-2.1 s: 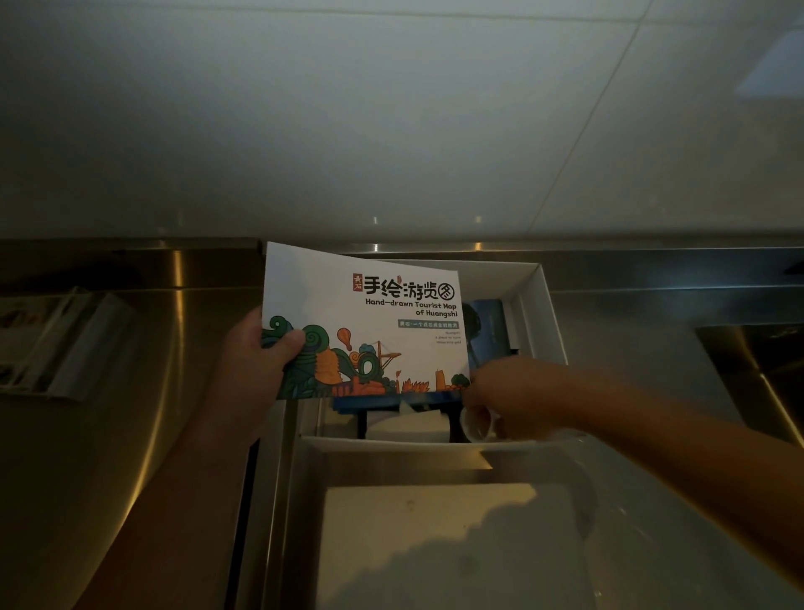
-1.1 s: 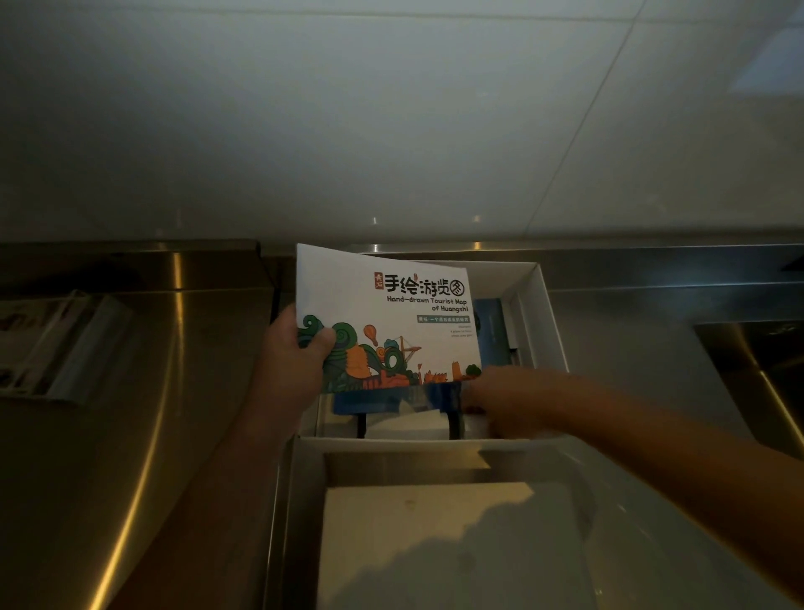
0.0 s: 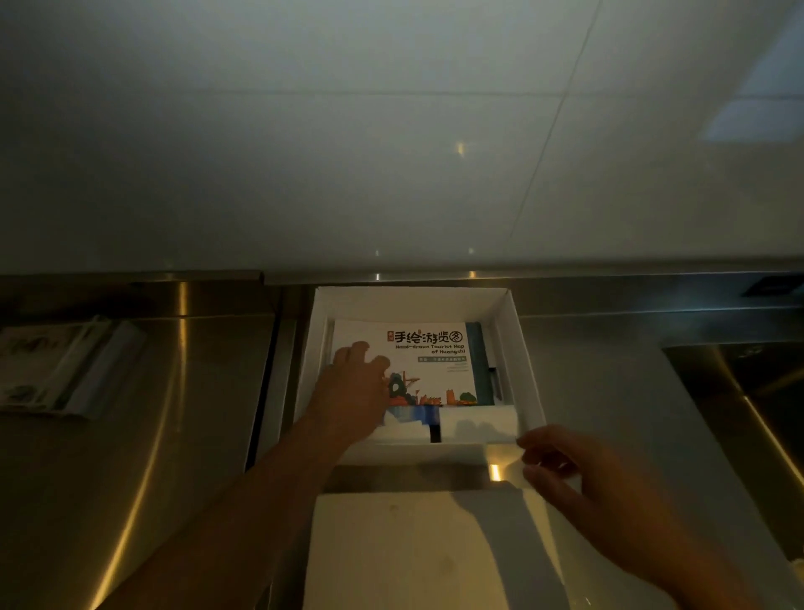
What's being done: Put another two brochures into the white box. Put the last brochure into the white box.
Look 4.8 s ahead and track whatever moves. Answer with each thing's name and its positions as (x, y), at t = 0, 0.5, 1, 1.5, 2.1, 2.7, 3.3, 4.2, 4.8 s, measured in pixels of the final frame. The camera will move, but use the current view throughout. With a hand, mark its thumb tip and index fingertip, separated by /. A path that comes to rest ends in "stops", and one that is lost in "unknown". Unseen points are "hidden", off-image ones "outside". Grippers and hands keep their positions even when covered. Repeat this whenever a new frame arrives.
white illustrated tourist map brochure: (404, 362) (389, 373) stops
left hand: (387, 400)/(387, 360) (79, 606)/(97, 562) outside outside outside outside outside outside outside
right hand: (519, 469)/(509, 445) outside/(203, 578) outside outside outside outside outside outside outside

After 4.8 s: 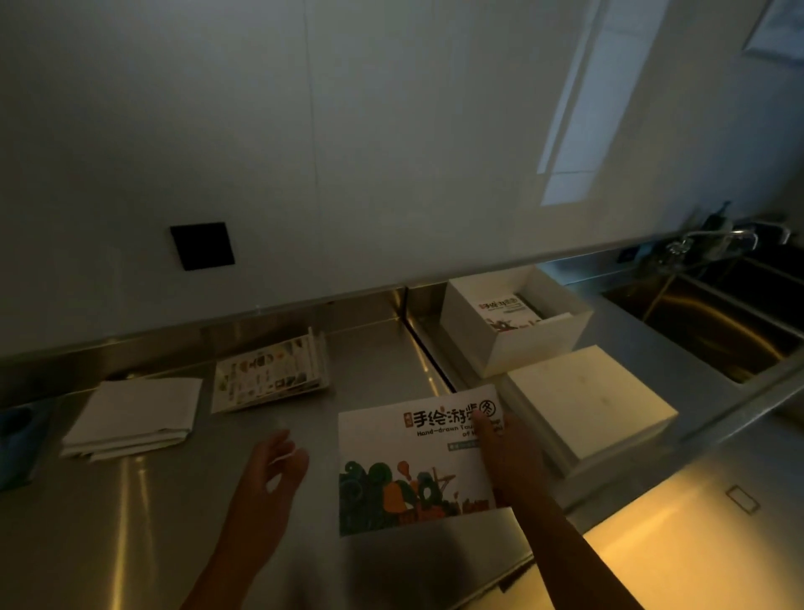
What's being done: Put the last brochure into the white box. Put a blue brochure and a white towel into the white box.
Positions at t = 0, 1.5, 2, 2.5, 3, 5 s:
white illustrated tourist map brochure: (421, 460) (546, 290) (499, 314) (488, 323) (489, 322) hidden
left hand: (300, 449)/(293, 428) (509, 301)/(485, 300) (482, 324)/(463, 316) (485, 327)/(464, 322) (477, 355)/(456, 342) unknown
right hand: (479, 409)/(475, 433) (586, 271)/(588, 267) (520, 296)/(521, 291) (512, 308)/(518, 300) (516, 307)/(523, 294) unknown

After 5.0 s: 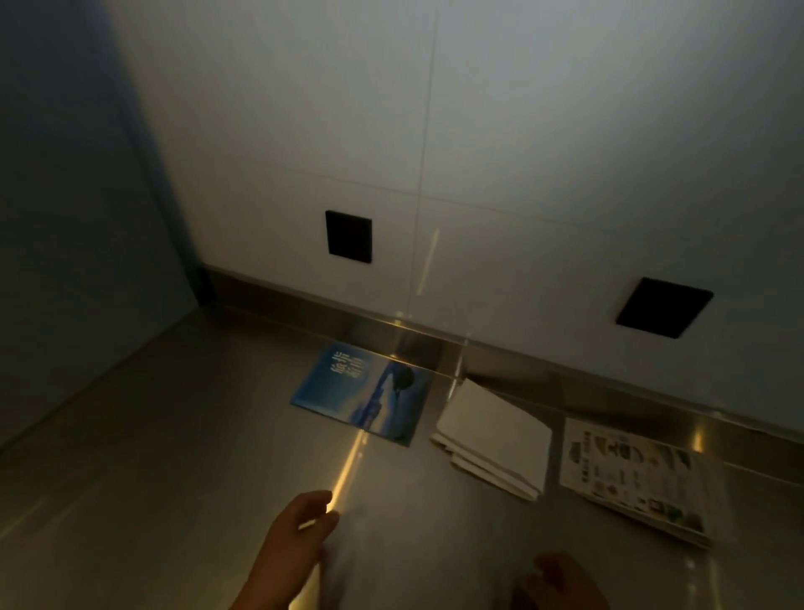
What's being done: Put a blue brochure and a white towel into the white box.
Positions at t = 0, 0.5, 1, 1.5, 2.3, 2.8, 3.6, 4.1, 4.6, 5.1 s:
blue travel guide brochure: (362, 391) (362, 391) (366, 392) (364, 396) (586, 464) (715, 526) outside outside hidden hidden
folded white towel: (495, 439) (495, 439) (495, 439) (495, 439) (495, 439) (508, 422) (507, 492) (573, 552) outside outside

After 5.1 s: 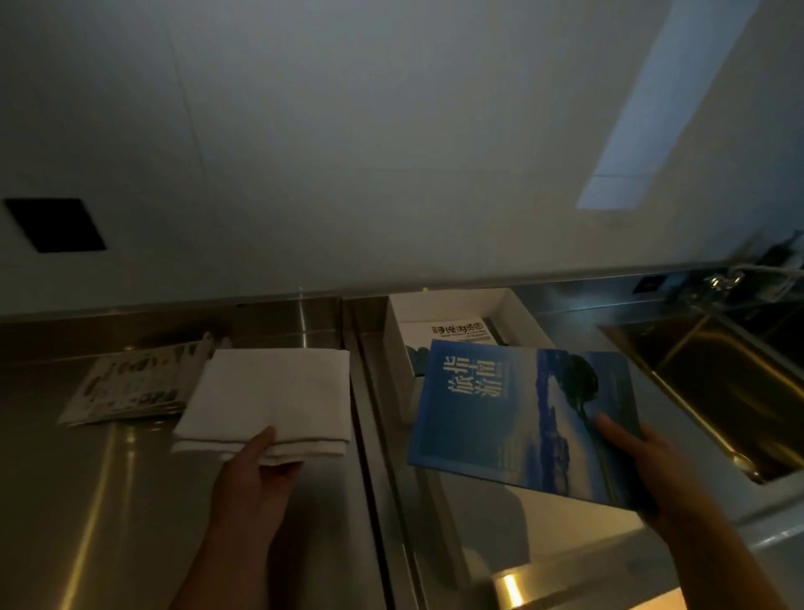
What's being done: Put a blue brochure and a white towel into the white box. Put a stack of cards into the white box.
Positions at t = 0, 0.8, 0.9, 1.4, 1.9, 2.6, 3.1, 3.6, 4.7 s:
blue travel guide brochure: (528, 420) (467, 323) (466, 327) (461, 339) (468, 342) (418, 352) stops
folded white towel: (268, 402) (323, 352) (328, 350) (362, 333) (395, 329) (449, 335) (464, 334) (458, 337) (458, 337)
stack of printed cards in clear holders: (138, 382) (138, 382) (138, 382) (138, 382) (138, 382) (138, 382) (138, 382) (138, 382) (179, 412)
left hand: (276, 428)/(265, 408) (362, 359)/(334, 354) (367, 357)/(339, 352) (402, 340)/(375, 335) (428, 335)/(413, 319) (479, 328)/(465, 327) (479, 320)/(479, 323) (288, 379)/(282, 368) (12, 487)/(29, 467)
right hand: (598, 426)/(589, 421) (486, 308)/(487, 312) (487, 315)/(490, 321) (481, 335)/(490, 311) (482, 370)/(470, 329) (539, 336)/(531, 327) (530, 342)/(523, 330) (366, 377)/(359, 368) (208, 408)/(238, 402)

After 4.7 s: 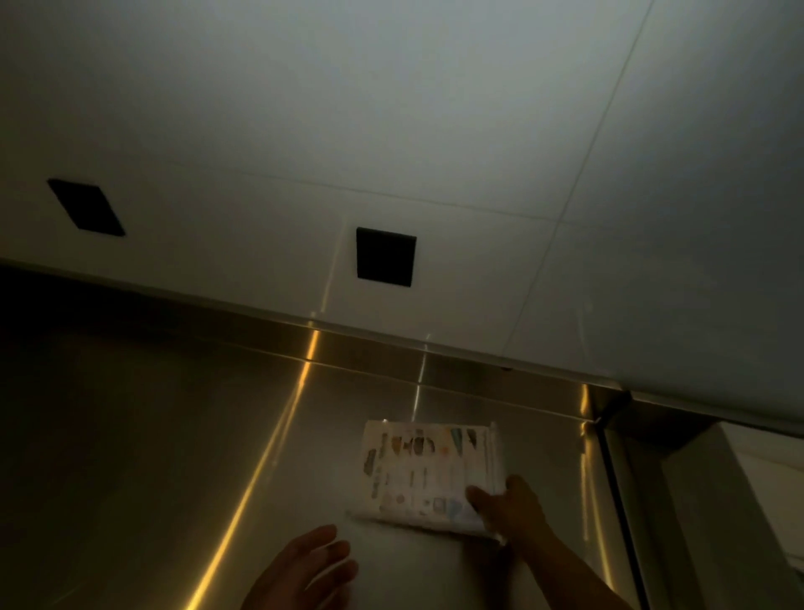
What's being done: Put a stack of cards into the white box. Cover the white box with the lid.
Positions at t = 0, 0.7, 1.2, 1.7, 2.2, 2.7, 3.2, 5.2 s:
stack of printed cards in clear holders: (428, 477) (485, 591) (499, 609) outside outside outside outside hidden
left hand: (323, 553)/(340, 537) outside outside outside/(624, 595) outside outside outside outside
right hand: (466, 492)/(490, 491) (554, 589)/(555, 594) (564, 609)/(554, 607) outside outside outside outside outside

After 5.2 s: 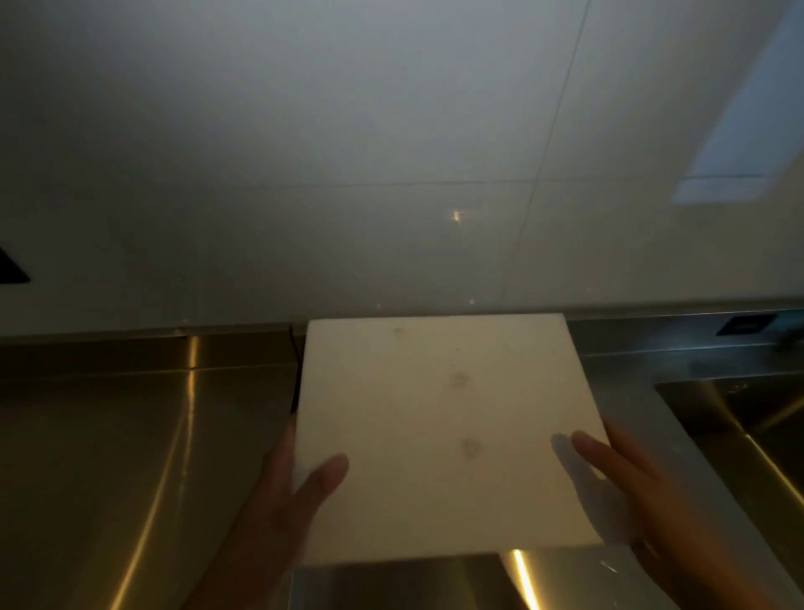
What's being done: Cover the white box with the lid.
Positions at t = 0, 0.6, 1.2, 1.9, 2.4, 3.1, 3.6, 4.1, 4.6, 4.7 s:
white box lid: (450, 434) (438, 383) (437, 385) (438, 386) (434, 395) (431, 401) (431, 394) stops
left hand: (354, 457)/(322, 397) (359, 395)/(345, 367) (359, 397)/(340, 363) (361, 395)/(337, 365) (361, 405)/(331, 347) (358, 335)/(344, 314) (350, 338)/(342, 330) (347, 347)/(344, 336) (345, 348)/(336, 334) (345, 346)/(338, 333)
right hand: (572, 443)/(552, 410) (517, 375)/(515, 364) (516, 384)/(523, 360) (516, 383)/(526, 356) (508, 385)/(530, 359) (484, 328)/(497, 321) (485, 326)/(497, 327) (490, 332)/(493, 319) (498, 324)/(491, 315) (498, 323)/(491, 315)

